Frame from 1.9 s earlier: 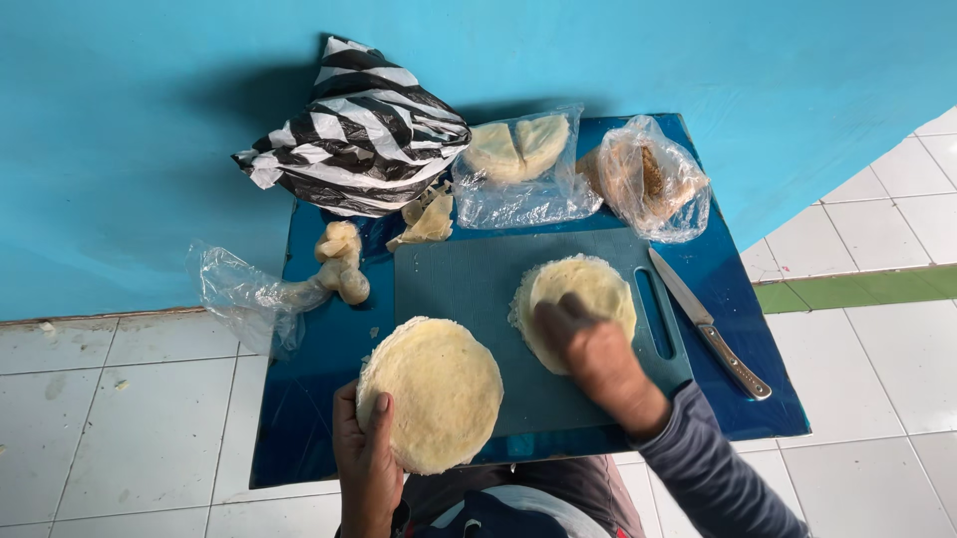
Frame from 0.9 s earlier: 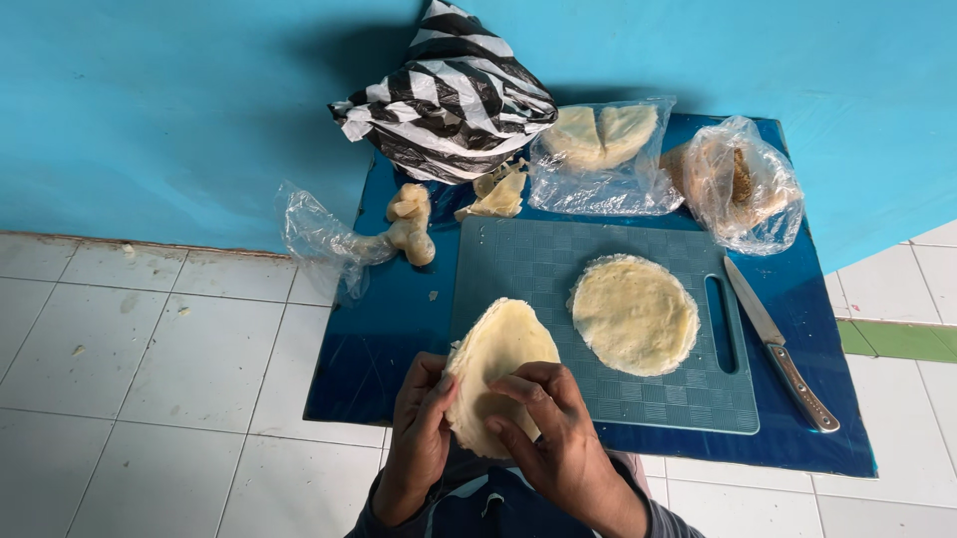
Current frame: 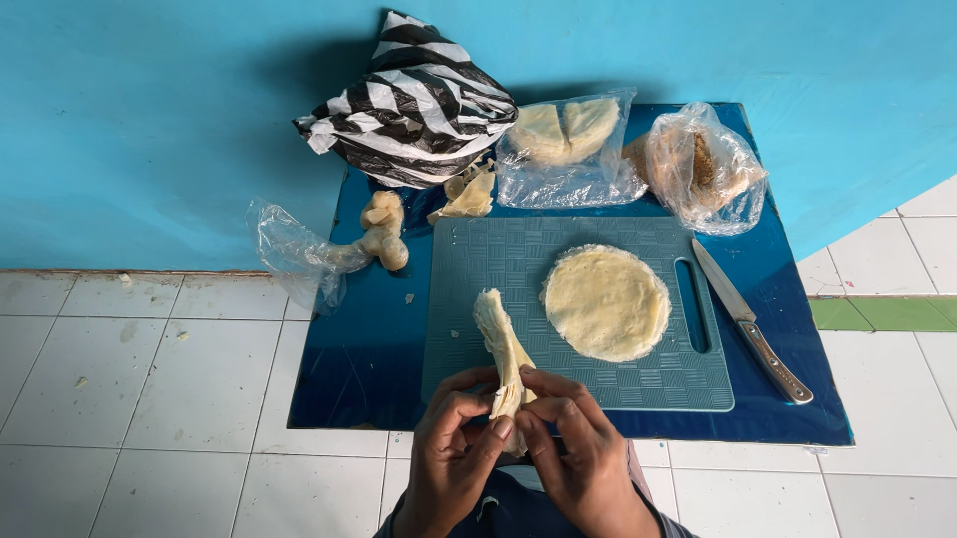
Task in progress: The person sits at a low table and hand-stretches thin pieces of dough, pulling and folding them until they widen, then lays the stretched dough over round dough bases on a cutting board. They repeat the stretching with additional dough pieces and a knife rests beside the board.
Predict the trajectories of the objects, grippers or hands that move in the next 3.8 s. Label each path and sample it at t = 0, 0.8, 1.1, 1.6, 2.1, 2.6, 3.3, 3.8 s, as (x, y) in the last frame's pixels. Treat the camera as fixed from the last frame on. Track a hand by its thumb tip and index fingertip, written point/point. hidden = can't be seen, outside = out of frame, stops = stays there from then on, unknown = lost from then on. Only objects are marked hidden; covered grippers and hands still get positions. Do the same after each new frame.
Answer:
stack of round dough wrappers: (505, 363) (505, 364) (506, 366) (496, 361) (485, 362) (488, 362) (473, 368) (481, 374)
left hand: (506, 420)/(500, 404) (494, 416)/(491, 401) (492, 414)/(488, 398) (499, 417)/(473, 381) (471, 396)/(450, 368) (465, 394)/(444, 364) (439, 380)/(428, 362) (446, 382)/(436, 366)
right hand: (523, 417)/(528, 404) (516, 406)/(535, 401) (524, 390)/(545, 392) (505, 394)/(514, 373) (513, 378)/(511, 364) (507, 372)/(515, 361) (484, 385)/(486, 363) (505, 370)/(507, 356)

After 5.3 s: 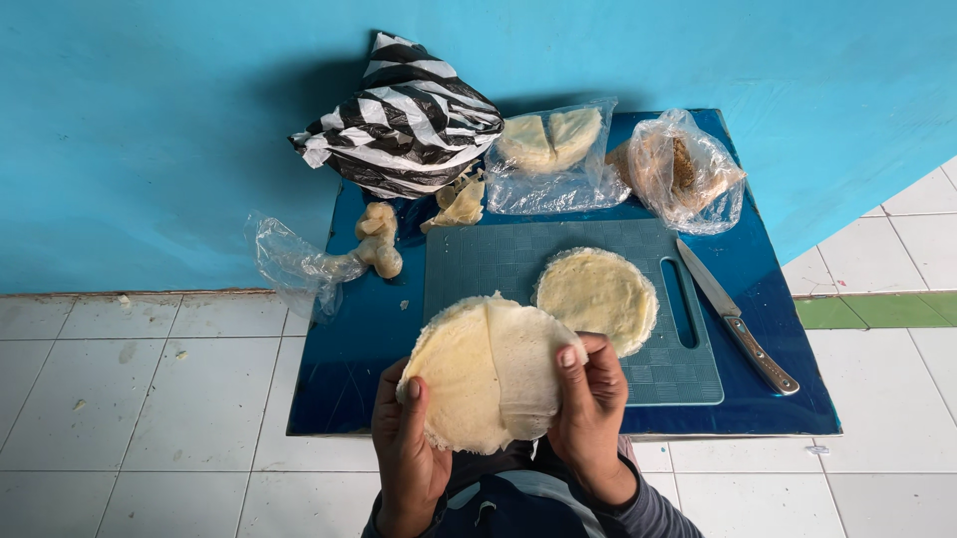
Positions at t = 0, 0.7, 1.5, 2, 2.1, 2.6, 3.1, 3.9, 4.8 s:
stack of round dough wrappers: (464, 377) (461, 368) (472, 372) (476, 372) (471, 372) (477, 378) (496, 379) (501, 358) (503, 358)
thin round dough wrapper: (532, 366) (570, 354) (627, 367) (679, 374) (716, 383) (625, 295) (635, 305) (621, 304) (621, 304)
left hand: (412, 385)/(422, 360) (401, 383)/(422, 357) (406, 385)/(427, 364) (406, 385)/(426, 365) (403, 385)/(419, 363) (415, 389)/(417, 367) (438, 392)/(437, 370) (449, 396)/(461, 370) (484, 435)/(465, 385)
right hand: (568, 354)/(558, 352) (652, 346)/(635, 341) (735, 356)/(715, 351) (795, 361)/(778, 345) (814, 358)/(800, 343) (587, 332)/(582, 321) (586, 354)/(589, 333) (482, 449)/(495, 384) (505, 432)/(506, 411)

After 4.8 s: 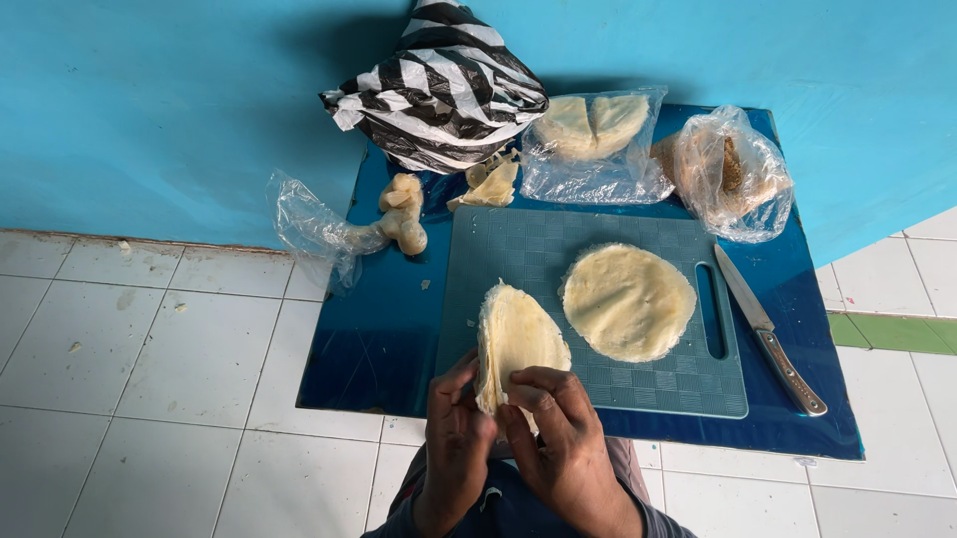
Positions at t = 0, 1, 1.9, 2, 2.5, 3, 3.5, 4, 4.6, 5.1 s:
stack of round dough wrappers: (517, 345) (490, 359) (398, 332) stops
thin round dough wrapper: hidden hidden hidden hidden hidden (463, 374) (434, 374) (413, 371) (544, 343) (538, 314)
thin round dough wrapper: hidden (546, 343) (744, 343) (730, 304) (524, 373) (523, 376) (532, 371) (557, 396) (669, 439) (670, 450)
left hand: (489, 414)/(474, 367) (459, 377)/(449, 352) (422, 355)/(410, 321) (428, 369)/(415, 331) (493, 381)/(504, 354) (454, 361)/(459, 357) (393, 348)/(405, 342) (361, 351)/(375, 342) (546, 321)/(543, 309) (525, 276)/(517, 274)
right hand: (508, 413)/(512, 393) (574, 350)/(564, 342) (772, 332)/(769, 322) (698, 343)/(719, 318) (538, 399)/(539, 383) (550, 353)/(534, 348) (588, 362)/(569, 352) (638, 387)/(622, 364) (738, 442)/(729, 411) (743, 454)/(741, 436)

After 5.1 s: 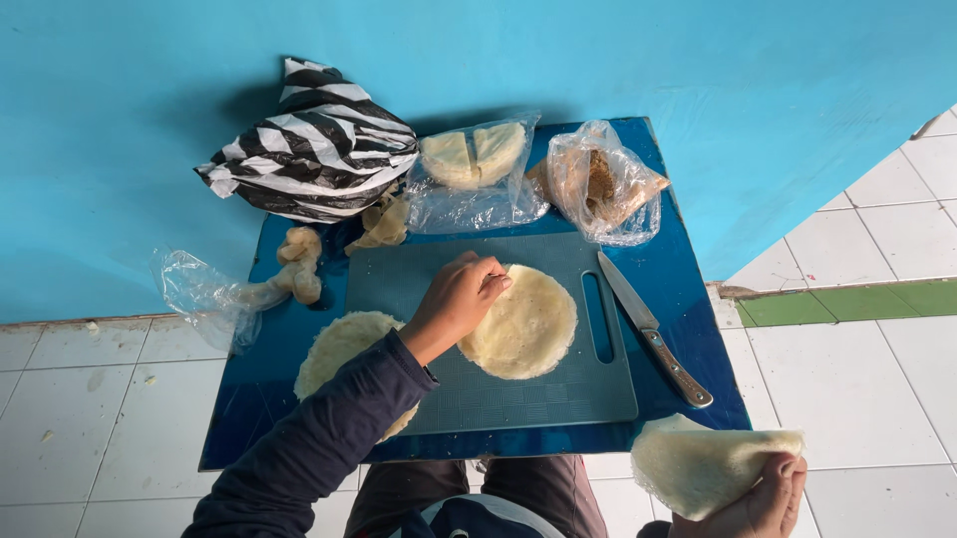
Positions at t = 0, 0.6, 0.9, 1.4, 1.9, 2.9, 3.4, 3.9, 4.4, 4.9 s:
thin round dough wrapper: (522, 321) (497, 313) (497, 313) (497, 313) (497, 313) (497, 313) (497, 313) (497, 313) (497, 313) hidden
thin round dough wrapper: (706, 465) (528, 333) (476, 348) (468, 370) (456, 384) (478, 379) (491, 372) (546, 368) (572, 268) (533, 312)
thin round dough wrapper: hidden hidden hidden hidden hidden hidden (429, 387) (396, 381) (345, 413) (354, 412)
left hand: (506, 282)/(497, 281) (482, 304)/(520, 302) (442, 314)/(466, 311) (428, 334)/(466, 328) (455, 358)/(457, 346) (446, 366)/(441, 358) (422, 364)/(413, 356) (329, 367)/(342, 358) (324, 389)/(336, 376) (341, 388)/(350, 376)
right hand: (796, 460)/(788, 437) (523, 406)/(517, 388) (488, 416)/(488, 381) (517, 308)/(509, 297) (473, 332)/(462, 325) (500, 358)/(492, 350) (522, 340)/(514, 342) (617, 340)/(601, 334) (559, 306)/(550, 289) (511, 366)/(499, 340)

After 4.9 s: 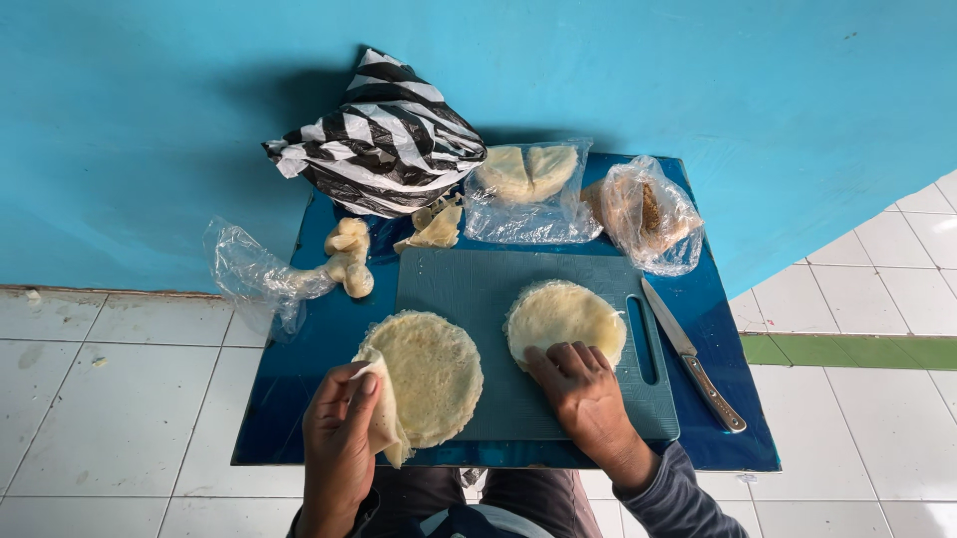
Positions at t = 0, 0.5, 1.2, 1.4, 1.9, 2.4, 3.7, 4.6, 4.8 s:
stack of round dough wrappers: (423, 377) (423, 377) (423, 377) (423, 377) (406, 385) (407, 376) (400, 362) (390, 392) (400, 393)
thin round dough wrapper: (565, 324) (587, 305) hidden hidden hidden hidden hidden hidden hidden
thin round dough wrapper: (383, 407) (557, 387) (563, 333) stops
left hand: (368, 381)/(374, 369) (553, 339)/(554, 330) (542, 285)/(533, 279) (546, 287)/(536, 276) (359, 367)/(345, 357) (395, 419)/(369, 358) (386, 399)/(386, 368) (388, 396)/(379, 383) (397, 409)/(387, 392)
right hand: (537, 375)/(529, 348) (570, 380)/(556, 344) (598, 307)/(597, 306) (600, 309)/(606, 295) (457, 431)/(448, 403) (452, 415)/(452, 406) (430, 378)/(424, 368) (475, 363)/(467, 355) (444, 385)/(448, 365)

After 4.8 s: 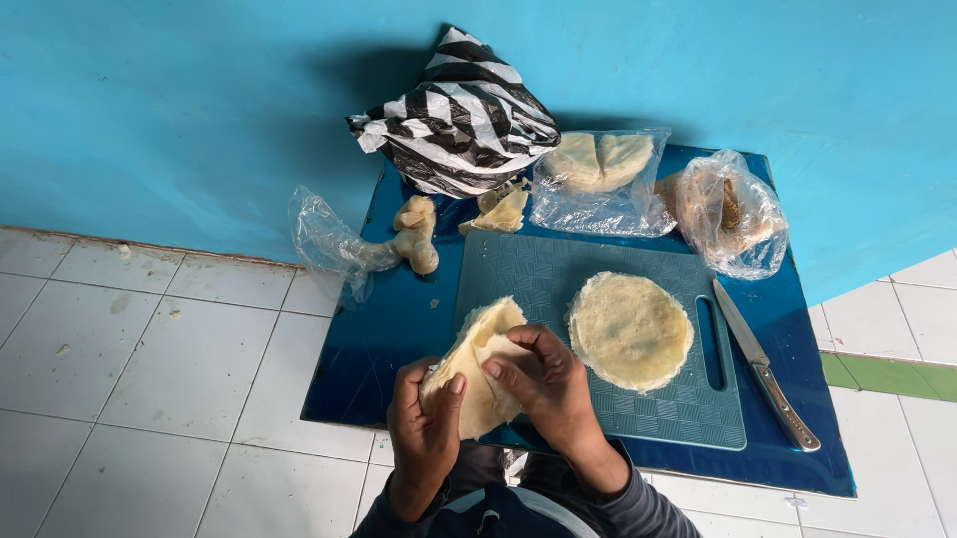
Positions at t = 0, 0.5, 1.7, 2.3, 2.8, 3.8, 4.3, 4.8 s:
stack of round dough wrappers: (471, 369) (433, 371) (434, 358) (473, 354) (486, 357) stops
thin round dough wrapper: (504, 356) (534, 359) (632, 322) (628, 331) stops
left hand: (454, 383)/(444, 366) (380, 368)/(381, 355) (395, 366)/(387, 350) (421, 379)/(424, 368) (446, 402)/(448, 397) (444, 402)/(447, 393) (446, 403)/(449, 392) (464, 405)/(448, 389)
right hand: (500, 365)/(505, 346) (588, 343)/(577, 340) (616, 368)/(612, 343) (451, 424)/(465, 370) (453, 414)/(469, 385) (467, 419)/(479, 390) (494, 386)/(495, 373) (486, 395)/(491, 387)

